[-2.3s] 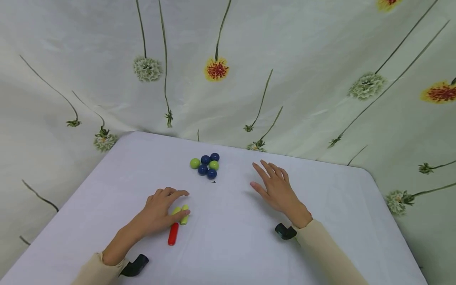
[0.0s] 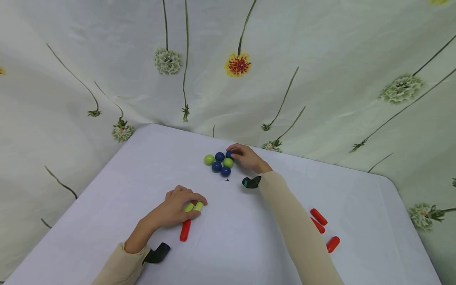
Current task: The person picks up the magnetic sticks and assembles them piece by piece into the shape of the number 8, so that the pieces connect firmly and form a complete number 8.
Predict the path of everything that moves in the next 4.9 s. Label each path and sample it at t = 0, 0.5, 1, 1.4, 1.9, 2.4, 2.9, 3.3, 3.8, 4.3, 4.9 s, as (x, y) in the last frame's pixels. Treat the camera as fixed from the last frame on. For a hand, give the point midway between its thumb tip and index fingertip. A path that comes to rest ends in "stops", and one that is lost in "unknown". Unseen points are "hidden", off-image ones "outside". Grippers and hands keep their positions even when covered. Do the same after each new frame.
blue magnetic ball: (229, 154) (245, 157) (262, 165) (275, 183) (277, 203) (274, 205) stops
yellow-green magnetic stick: (198, 207) (198, 205) (204, 199) (222, 193) (250, 196) (256, 201) (258, 203) stops
left hand: (194, 209) (194, 206) (201, 200) (218, 195) (240, 195) (246, 200) (248, 202) (249, 202) (246, 198) (225, 176) (201, 158)
right hand: (220, 153) (233, 153) (251, 162) (262, 182) (263, 201) (261, 203) (260, 205) stops

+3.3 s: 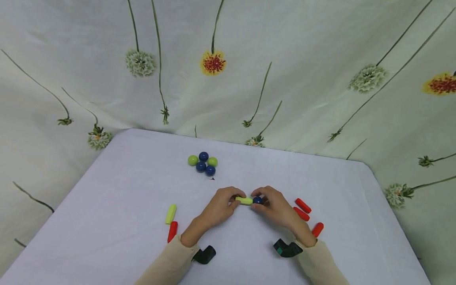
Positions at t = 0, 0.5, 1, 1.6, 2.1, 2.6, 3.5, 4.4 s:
green magnetic ball: (192, 160) (192, 160) (192, 160) (192, 160) (192, 160) (195, 160) (193, 161) (203, 176)
left hand: (234, 199) (230, 196) (209, 175) (184, 159) (182, 157) (185, 158) (184, 159) (197, 175)

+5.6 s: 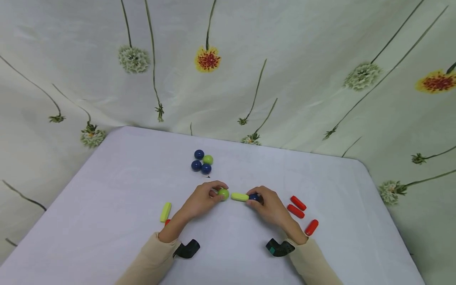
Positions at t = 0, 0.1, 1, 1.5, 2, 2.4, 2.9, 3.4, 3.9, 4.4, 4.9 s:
green magnetic ball: (223, 194) (224, 195) (226, 195) (226, 194) (225, 195) (226, 195) (226, 194) (226, 194) (227, 189) stops
yellow-green magnetic stick: (165, 212) (165, 212) (165, 212) (165, 212) (165, 212) (165, 212) (166, 213) (167, 209) (171, 206) (202, 200) (221, 201)
left hand: (217, 193) (217, 193) (216, 191) (199, 192) (173, 204) (160, 208) (163, 213) (163, 211) (169, 208) (196, 201) (215, 201)

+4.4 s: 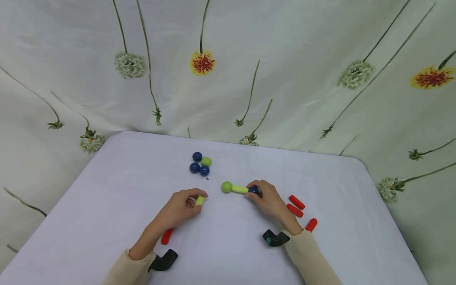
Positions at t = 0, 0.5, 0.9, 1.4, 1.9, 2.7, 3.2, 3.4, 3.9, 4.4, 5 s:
yellow-green magnetic stick: (199, 202) (219, 202) stops
left hand: (194, 202) (213, 202) (216, 202) (217, 201) (217, 201) (207, 189) (186, 163) (185, 158) (185, 153) stops

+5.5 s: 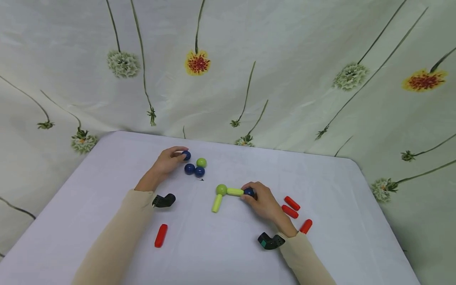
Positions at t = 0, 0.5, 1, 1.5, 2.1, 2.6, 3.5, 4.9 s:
blue magnetic ball: (186, 156) (182, 166) (198, 207) (208, 212) (212, 216) stops
left hand: (177, 153) (176, 162) (194, 206) (207, 211) (212, 215) stops
right hand: (233, 193) (233, 193) (232, 193) (232, 193) (232, 193) (232, 193) (242, 189) (277, 211)

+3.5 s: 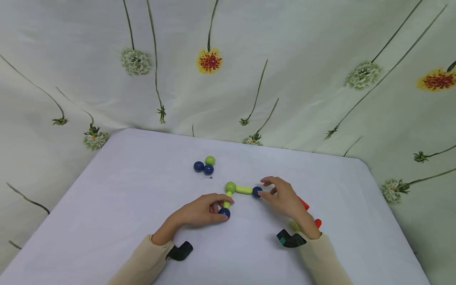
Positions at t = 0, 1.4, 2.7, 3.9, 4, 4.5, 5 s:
red magnetic stick: hidden (300, 211) (271, 207) (242, 214) stops
right hand: (251, 187) (286, 210) (255, 208) (228, 213) stops

